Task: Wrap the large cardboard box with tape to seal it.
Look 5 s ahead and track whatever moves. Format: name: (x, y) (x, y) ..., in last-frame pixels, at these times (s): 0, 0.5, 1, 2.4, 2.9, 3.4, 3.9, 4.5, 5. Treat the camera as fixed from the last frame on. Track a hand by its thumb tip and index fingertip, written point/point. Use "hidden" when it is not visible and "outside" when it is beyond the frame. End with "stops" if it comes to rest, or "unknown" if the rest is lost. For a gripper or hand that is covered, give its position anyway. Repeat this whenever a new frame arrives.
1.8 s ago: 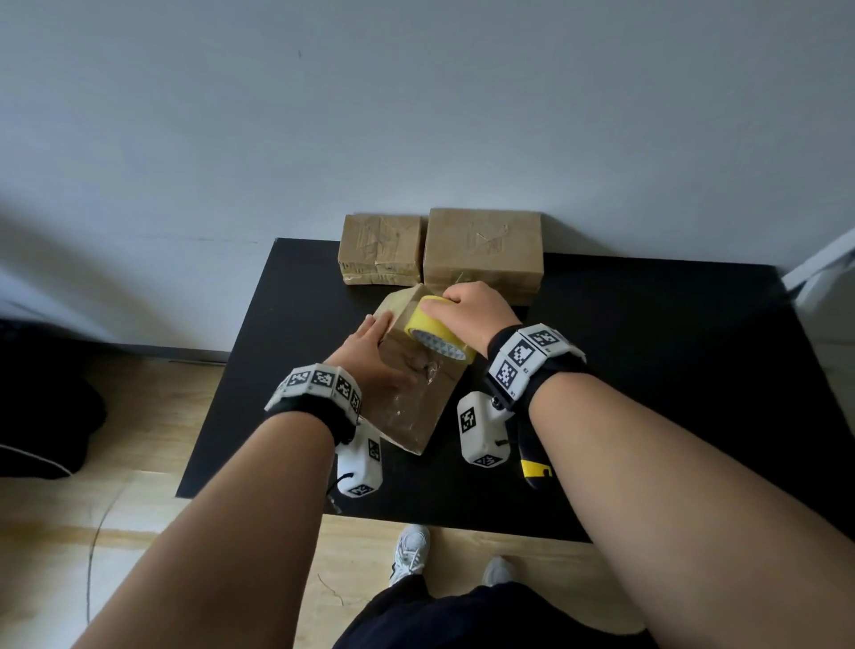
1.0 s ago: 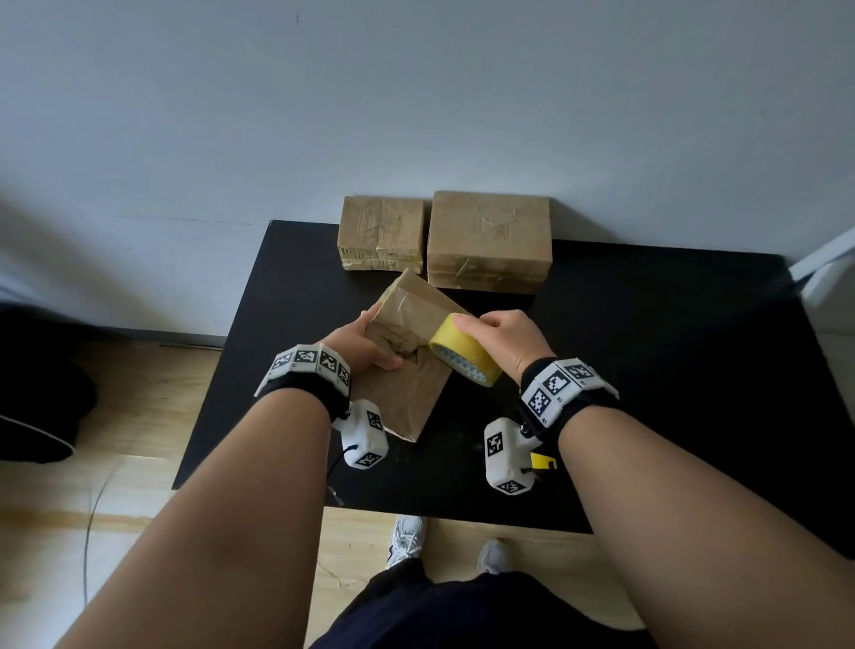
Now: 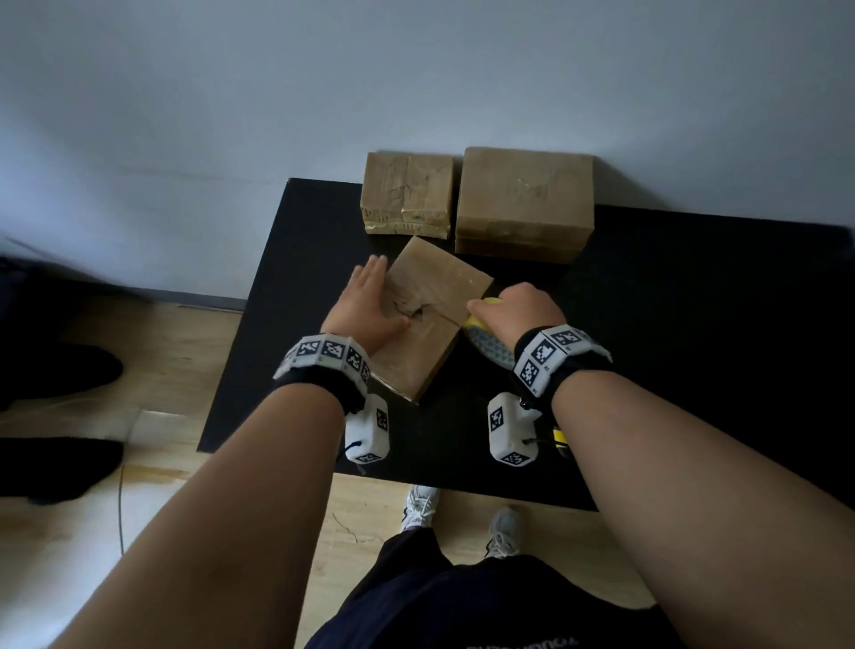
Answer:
dented cardboard box with white shipping label: (418, 317) (416, 315) (416, 312) (444, 310) (426, 319) (429, 320) stops
yellow roll of packing tape: (490, 337) (489, 336) (491, 338) (521, 353) (509, 358) (498, 355) (491, 357) (495, 358) (501, 354)
left hand: (406, 316)/(382, 255) (440, 323)/(418, 277) (458, 363)/(438, 288) (428, 291)/(424, 272) (396, 301)/(410, 311) (413, 309)/(416, 266) (437, 312)/(430, 275) (434, 294)/(421, 257) (444, 341)/(402, 278)
right hand: (470, 303)/(495, 327) (469, 303)/(494, 325) (472, 303)/(495, 327) (493, 299)/(524, 324) (487, 318)/(511, 336) (471, 317)/(502, 338) (469, 320)/(497, 341) (478, 322)/(501, 343) (485, 306)/(515, 339)

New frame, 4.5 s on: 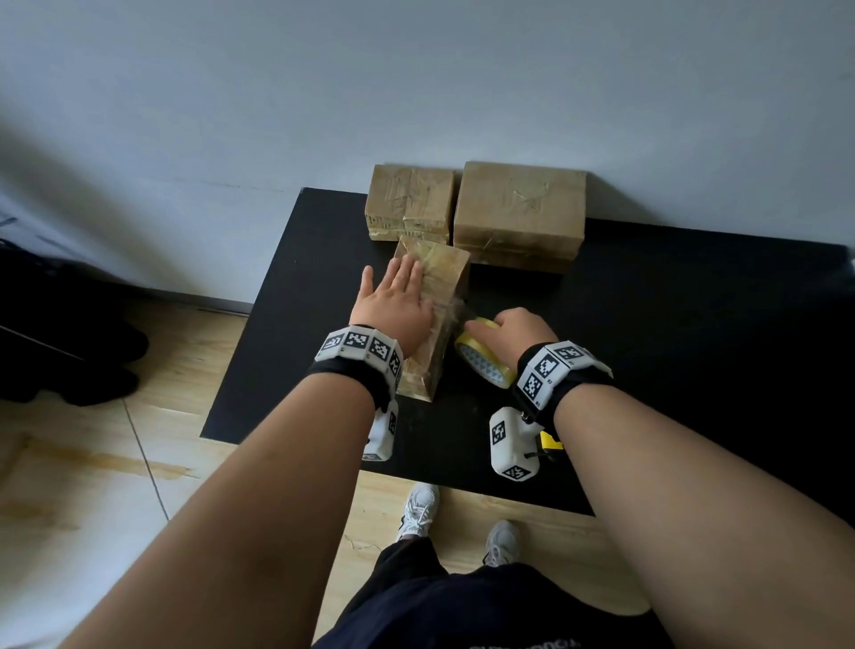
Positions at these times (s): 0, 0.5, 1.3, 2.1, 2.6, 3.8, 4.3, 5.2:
dented cardboard box with white shipping label: (423, 317) (424, 315) (438, 336) (433, 324) (428, 325) (425, 325) (420, 318) (411, 306)
yellow roll of packing tape: (484, 357) (488, 352) (470, 335) (499, 372) (479, 372) (480, 371) (452, 325) (464, 352)
left hand: (426, 294)/(416, 260) (434, 338)/(398, 278) (408, 327)/(404, 299) (401, 302)/(406, 281) (396, 311)/(407, 271) (442, 391)/(436, 316) (412, 348)/(415, 298) (388, 312)/(398, 302)
right hand: (467, 322)/(491, 343) (473, 306)/(501, 338) (453, 318)/(468, 342) (475, 338)/(508, 361) (458, 337)/(486, 362) (461, 339)/(487, 367) (432, 274)/(466, 311) (442, 308)/(477, 336)

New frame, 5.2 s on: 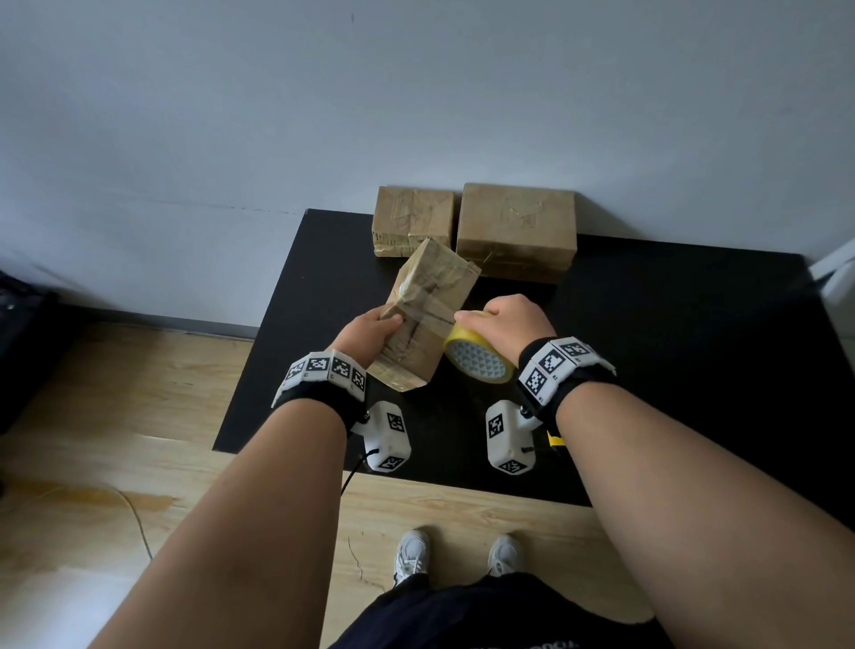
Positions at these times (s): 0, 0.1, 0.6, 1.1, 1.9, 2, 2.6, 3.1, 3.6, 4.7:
dented cardboard box with white shipping label: (423, 313) (424, 312) (423, 311) (418, 322) (425, 318) (426, 320) (429, 316) (424, 319) (406, 320) (396, 312)
yellow roll of packing tape: (478, 352) (480, 344) (483, 340) (469, 348) (467, 346) (468, 345) (470, 345) (469, 345) (441, 323) (453, 354)
left hand: (403, 319)/(411, 310) (402, 319)/(410, 311) (395, 317)/(404, 304) (385, 327)/(392, 329) (429, 326)/(416, 294) (428, 324)/(416, 292) (434, 325)/(421, 283) (439, 361)/(414, 300) (392, 331)/(380, 291) (374, 317)/(355, 288)
right hand: (457, 313)/(491, 337) (459, 310)/(493, 328) (464, 313)/(490, 330) (452, 316)/(475, 336) (450, 316)/(472, 338) (450, 316)/(471, 339) (451, 317)/(473, 337) (448, 316)/(474, 336) (428, 300)/(455, 318) (438, 320)/(462, 348)

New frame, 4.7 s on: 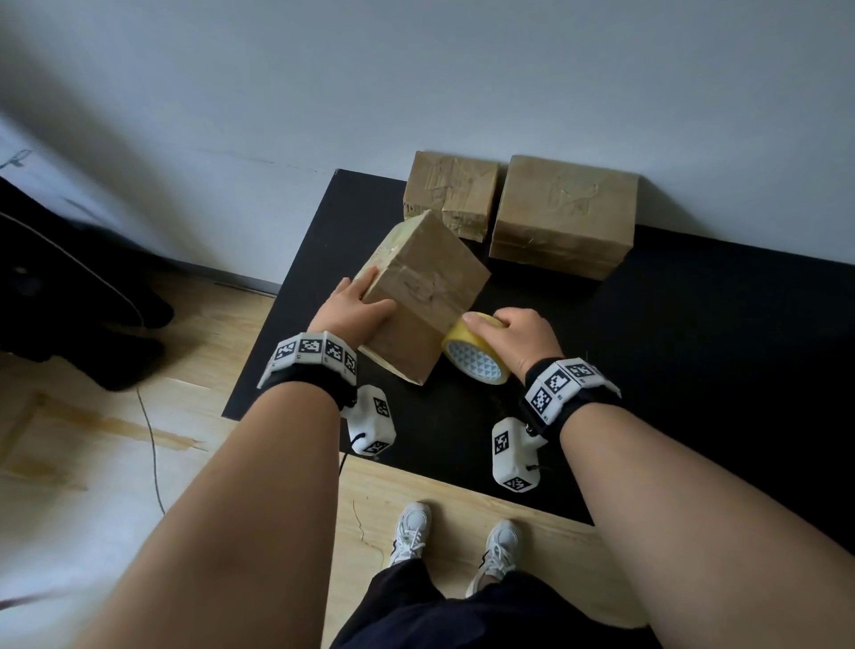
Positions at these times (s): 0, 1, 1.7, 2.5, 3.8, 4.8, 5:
dented cardboard box with white shipping label: (419, 297) (415, 302) (410, 302) (408, 302) (435, 299) (431, 314) (431, 315)
yellow roll of packing tape: (477, 351) (474, 344) (468, 343) (467, 344) (493, 327) (477, 341) (478, 342)
left hand: (395, 302)/(378, 266) (377, 310)/(375, 282) (421, 318)/(405, 279) (448, 357)/(426, 293) (403, 320)/(411, 271) (402, 295)/(408, 303) (401, 295)/(405, 302)
right hand: (465, 312)/(487, 345) (450, 312)/(476, 335) (446, 309)/(469, 333) (446, 310)/(471, 333) (471, 290)/(499, 321) (453, 313)/(485, 332) (452, 312)/(484, 332)

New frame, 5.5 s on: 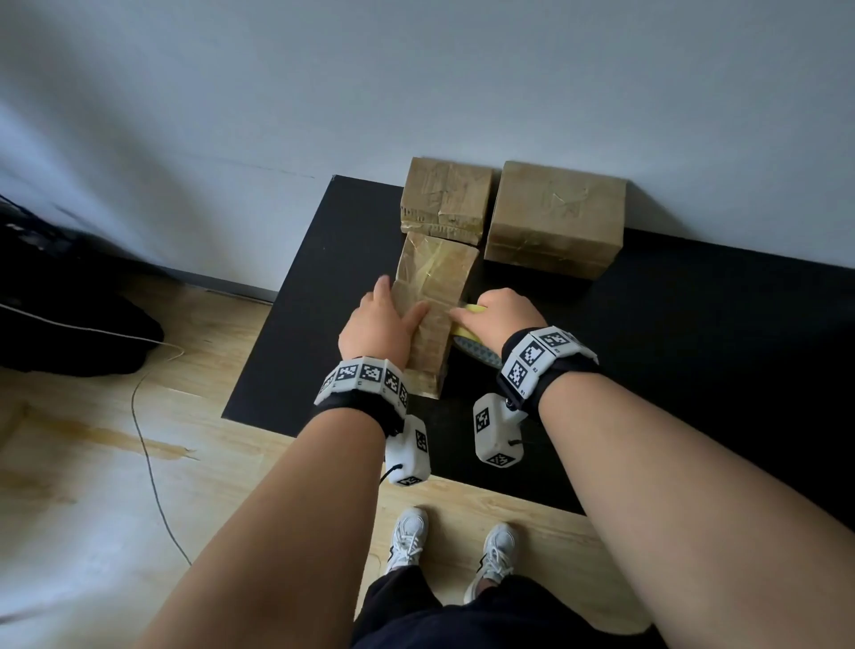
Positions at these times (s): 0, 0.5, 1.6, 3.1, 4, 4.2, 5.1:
dented cardboard box with white shipping label: (432, 312) (435, 312) (444, 319) (425, 315) (421, 309) (431, 303) (422, 298)
yellow roll of packing tape: (476, 339) (477, 346) (486, 347) (473, 368) (476, 351) (477, 321) (473, 363)
left hand: (424, 298)/(387, 281) (449, 367)/(410, 286) (415, 328)/(410, 290) (415, 333)/(402, 298) (441, 358)/(428, 300) (445, 338)/(425, 292) (382, 309)/(400, 292)
right hand: (449, 309)/(482, 328) (450, 313)/(478, 337) (474, 319)/(494, 345) (462, 332)/(480, 360) (456, 312)/(477, 337) (449, 280)/(490, 308) (438, 316)/(474, 327)

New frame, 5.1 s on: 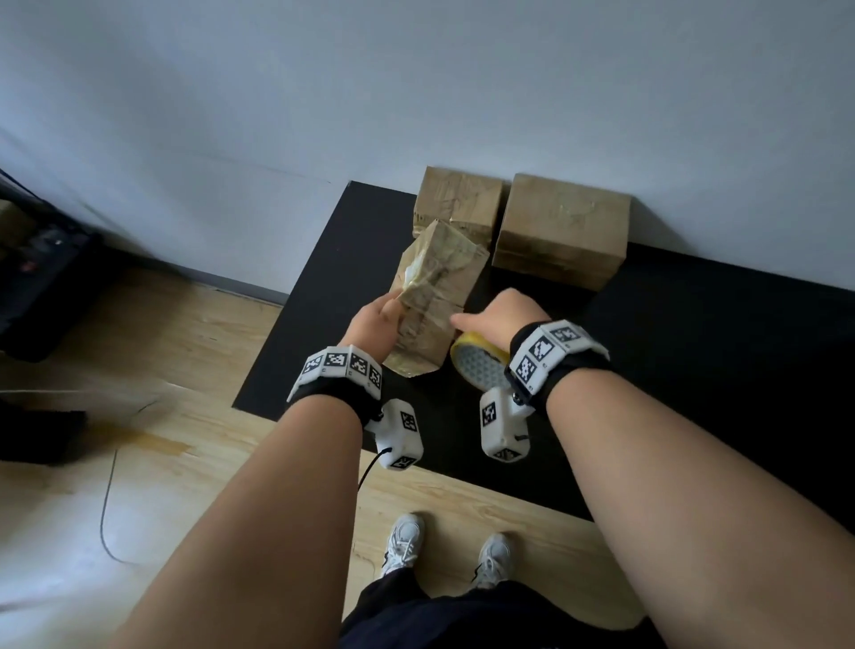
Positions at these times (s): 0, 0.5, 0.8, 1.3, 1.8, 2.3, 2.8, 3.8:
dented cardboard box with white shipping label: (433, 297) (433, 299) (416, 305) (417, 307) (419, 307) (421, 304) (423, 306) (428, 314)
left hand: (395, 306)/(412, 291) (390, 306)/(410, 295) (376, 320)/(386, 326) (388, 310)/(393, 328) (399, 301)/(393, 307) (439, 292)/(394, 279) (417, 287)/(392, 272) (405, 311)/(401, 329)
right hand: (448, 315)/(482, 327) (455, 317)/(487, 341) (455, 317)/(474, 341) (452, 333)/(478, 353) (442, 332)/(467, 354) (447, 336)/(465, 343) (447, 337)/(466, 351) (448, 343)/(470, 361)

